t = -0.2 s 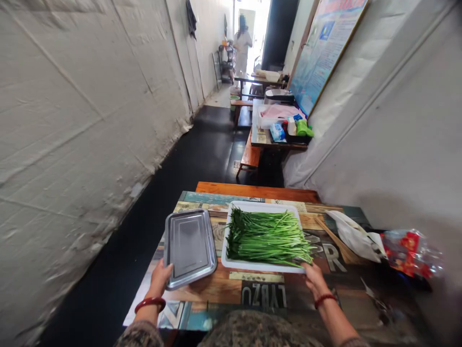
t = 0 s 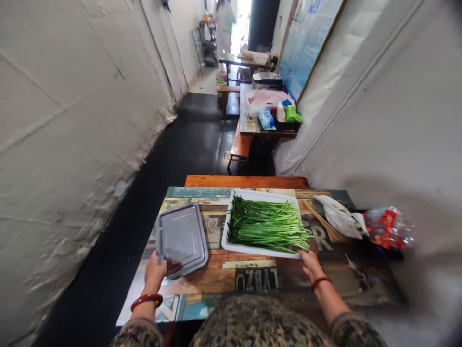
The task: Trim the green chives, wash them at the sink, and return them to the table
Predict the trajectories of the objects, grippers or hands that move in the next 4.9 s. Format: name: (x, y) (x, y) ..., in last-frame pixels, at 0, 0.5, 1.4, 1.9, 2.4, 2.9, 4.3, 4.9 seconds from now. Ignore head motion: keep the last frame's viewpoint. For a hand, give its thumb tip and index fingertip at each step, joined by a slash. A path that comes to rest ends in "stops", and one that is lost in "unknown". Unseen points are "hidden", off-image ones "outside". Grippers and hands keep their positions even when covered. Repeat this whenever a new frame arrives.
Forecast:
white plastic tray: (264, 224) (273, 220) (268, 216) (269, 217) (272, 221) (274, 215) stops
bunch of green chives: (265, 225) (267, 220) (265, 216) (264, 218) (265, 203) (264, 211) (272, 208) (272, 208)
right hand: (295, 248)/(297, 248) (309, 239)/(312, 233) (279, 237)/(270, 214) (274, 223)/(265, 218) (288, 209)/(277, 195) (276, 237)/(267, 219) (286, 251)/(280, 241) (277, 238)/(274, 236)

